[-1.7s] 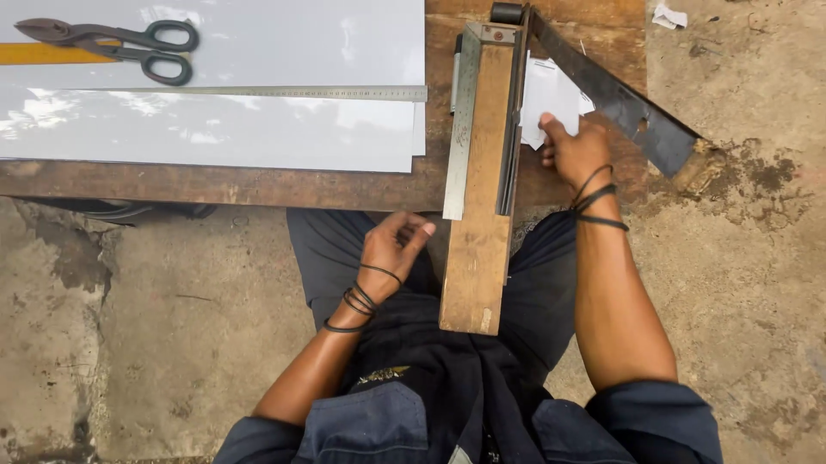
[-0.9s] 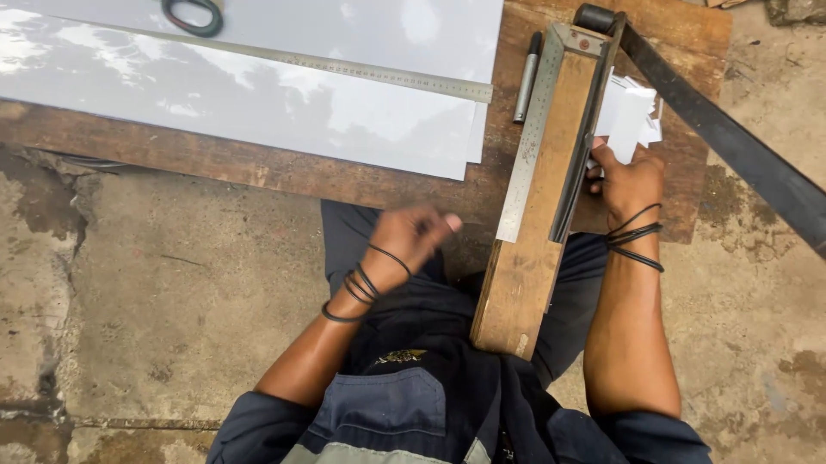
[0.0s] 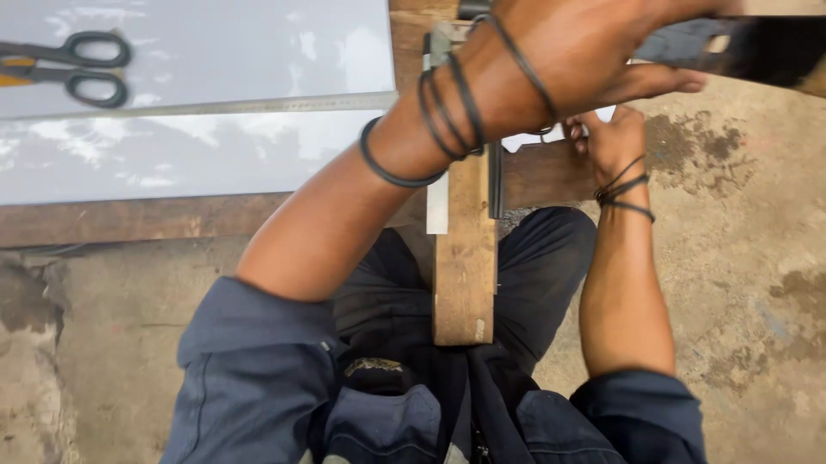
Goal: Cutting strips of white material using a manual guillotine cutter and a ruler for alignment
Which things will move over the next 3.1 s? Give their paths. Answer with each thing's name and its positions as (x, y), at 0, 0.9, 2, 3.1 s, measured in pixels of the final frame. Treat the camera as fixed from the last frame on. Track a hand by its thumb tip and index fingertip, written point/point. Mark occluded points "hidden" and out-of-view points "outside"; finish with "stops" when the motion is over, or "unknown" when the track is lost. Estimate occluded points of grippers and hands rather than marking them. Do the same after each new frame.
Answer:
black guillotine blade arm: (684, 45) (503, 68) (615, 141) (615, 141)
long white strip: (181, 157) (181, 157) (164, 214) (216, 186)
small white template strip: (604, 113) hidden (615, 218) (553, 269)
left hand: (707, 79)/outside (631, 195)/(634, 115) (335, 172)/(331, 163) (365, 213)/(366, 208)

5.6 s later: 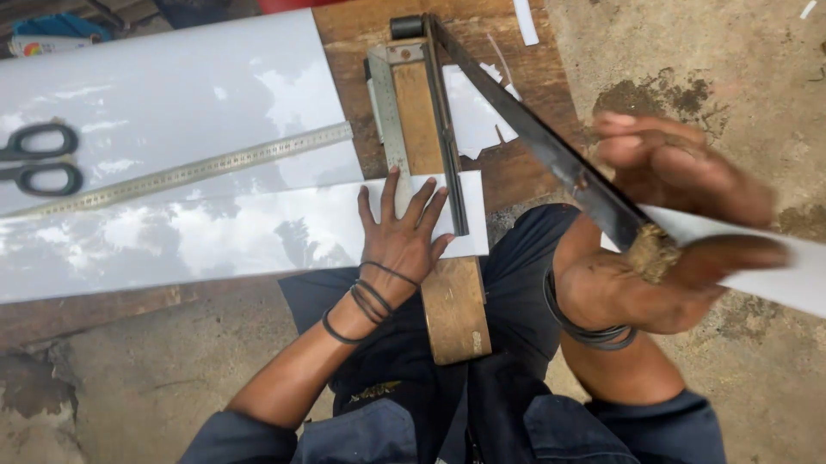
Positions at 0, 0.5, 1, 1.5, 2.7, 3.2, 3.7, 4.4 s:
black guillotine blade arm: (542, 144) (492, 117) (474, 126) (514, 149) (436, 100) stops
long white strip: (206, 242) (174, 217) (173, 187) (168, 197) (181, 197) (184, 189) (188, 178) (183, 152)
small white template strip: (736, 258) (650, 145) (649, 164) (648, 178) (492, 91) (494, 85) (504, 86) (490, 97)
large metal shears: (13, 161) (13, 161) (13, 161) (13, 161) (32, 202) hidden hidden hidden
left hand: (450, 235)/(441, 188) (424, 168)/(410, 122) (416, 127)/(413, 84) (413, 125)/(408, 83) (71, 196)/(42, 199) unknown
right hand: (717, 263)/(656, 158) (696, 190)/(605, 134) (671, 205)/(606, 159) (653, 174)/(621, 143) (464, 118)/(474, 133) (466, 110)/(476, 129) (475, 117)/(483, 130) (467, 107)/(478, 126)

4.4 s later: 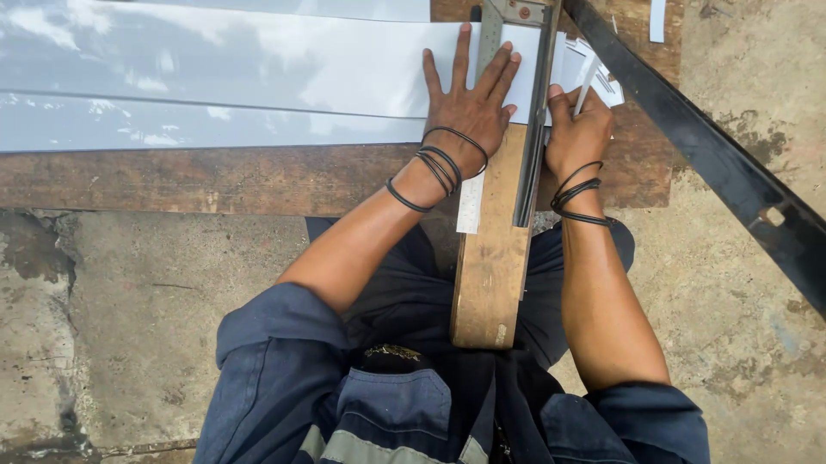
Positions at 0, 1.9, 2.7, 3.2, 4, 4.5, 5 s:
black guillotine blade arm: (703, 148) (684, 160) (632, 166) (713, 188) stops
long white strip: (245, 58) (261, 67) (276, 56) (268, 62) (256, 62) (263, 59) (269, 60)
small white template strip: (585, 85) (776, 68) (729, 128) (600, 107) (562, 90) stops
right hand: (556, 89)/(559, 113) (716, 60)/(673, 45) (765, 135)/(667, 130) (620, 99)/(612, 99) (560, 103)/(571, 94) (563, 106)/(575, 95) (553, 102)/(575, 95)

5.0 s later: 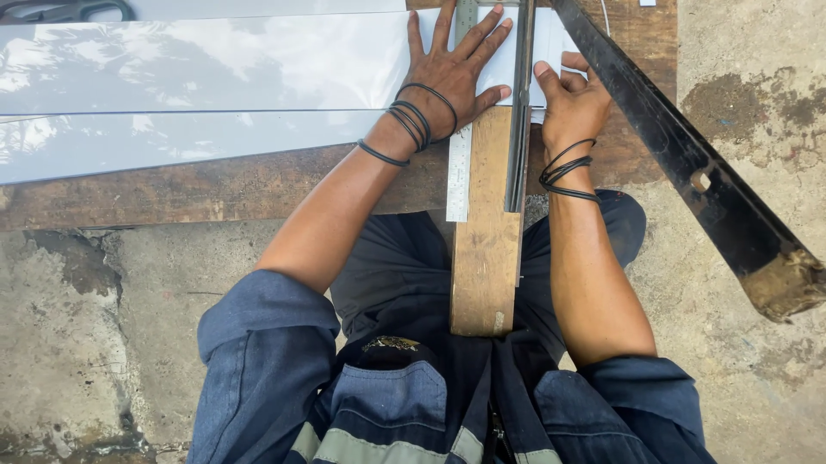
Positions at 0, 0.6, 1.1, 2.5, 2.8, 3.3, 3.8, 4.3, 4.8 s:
black guillotine blade arm: (671, 148) (671, 148) (671, 148) (671, 148) (648, 143) (505, 159) (660, 107) (676, 143) (676, 143)
long white strip: (245, 64) (246, 66) (238, 66) (227, 65) (229, 69) (239, 69) (233, 69) (236, 68) (238, 64)
small white template strip: (549, 54) (548, 54) (544, 50) (570, 52) (541, 97) (485, 182) (735, 10) (553, 58) (546, 49)
right hand: (543, 69)/(566, 57) (545, 70)/(569, 55) (550, 73)/(560, 58) (583, 61)/(586, 58) outside (502, 193)/(508, 187) (821, 12)/outside (562, 76)/(572, 60) (555, 69)/(560, 56)

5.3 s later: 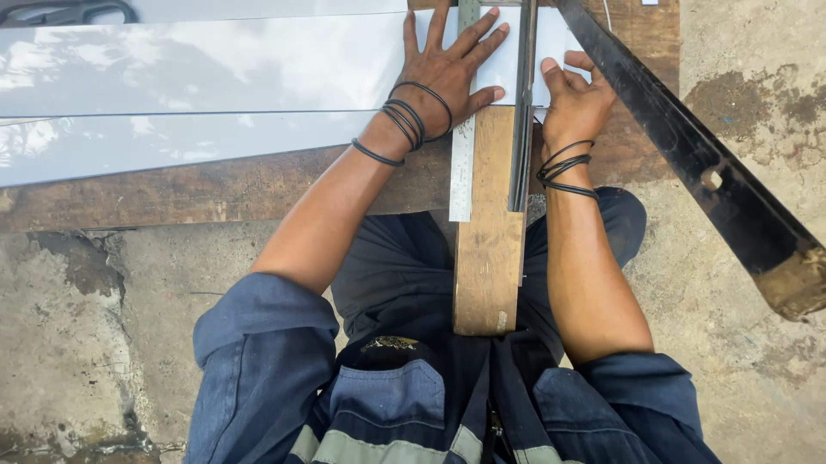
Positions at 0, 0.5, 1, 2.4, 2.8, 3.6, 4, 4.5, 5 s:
black guillotine blade arm: (684, 144) (684, 144) (684, 144) (684, 144) (548, 94) (688, 145) stops
long white strip: (245, 64) (246, 60) (247, 64) (242, 60) (246, 61) (241, 67) (243, 59) (255, 59) (260, 57)
small white template strip: (551, 49) (554, 47) (551, 48) (632, 17) (496, 137) (719, 36) (560, 54) (557, 48) (561, 47)
left hand: (498, 90)/(505, 27) (509, 88)/(514, 24) (511, 90)/(516, 25) (510, 87)/(514, 21) (507, 95)/(513, 20) (504, 78)/(513, 23) (506, 91)/(509, 17) (517, 89)/(521, 17) (507, 89)/(516, 24)
right hand: (550, 66)/(573, 56) (556, 71)/(569, 58) (559, 70)/(567, 58) (660, 14)/(661, 9) (527, 137)/(534, 123) (770, 23)/(766, 7) (569, 75)/(575, 63) (563, 66)/(571, 57) (554, 67)/(579, 53)

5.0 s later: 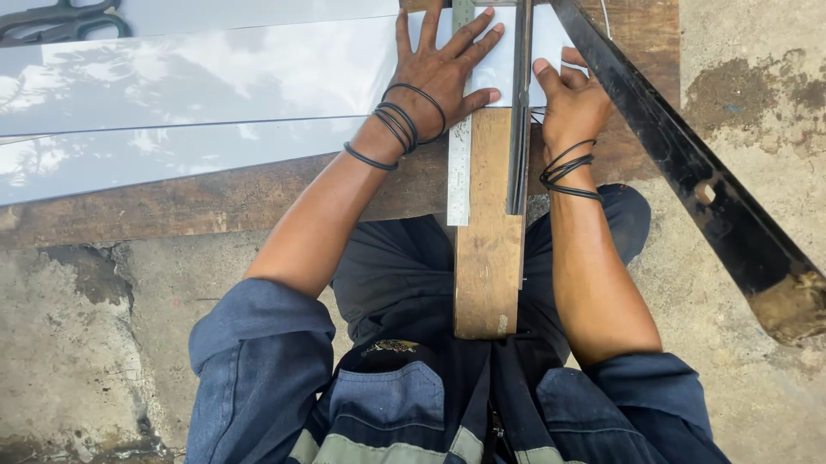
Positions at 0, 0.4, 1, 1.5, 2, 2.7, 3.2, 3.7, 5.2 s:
black guillotine blade arm: (678, 155) (678, 155) (678, 155) (678, 155) (678, 155) (678, 155) (522, 147) (663, 140) (687, 170)
small white template strip: (549, 46) (547, 45) (545, 46) (544, 43) (540, 44) (507, 117) (479, 177) (688, 16) (555, 50)
left hand: (495, 92)/(500, 26) (501, 88)/(506, 22) (493, 89)/(495, 25) (501, 85)/(503, 21) (500, 89)/(503, 26) (502, 75)/(503, 20) (503, 73)/(504, 18) (504, 67)/(505, 12) (507, 88)/(511, 25)
right hand: (542, 67)/(567, 52) (542, 66)/(563, 53) (543, 67)/(561, 51) (555, 68)/(563, 48) (552, 67)/(558, 52) outside (497, 183)/(503, 175) outside (551, 71)/(573, 57)

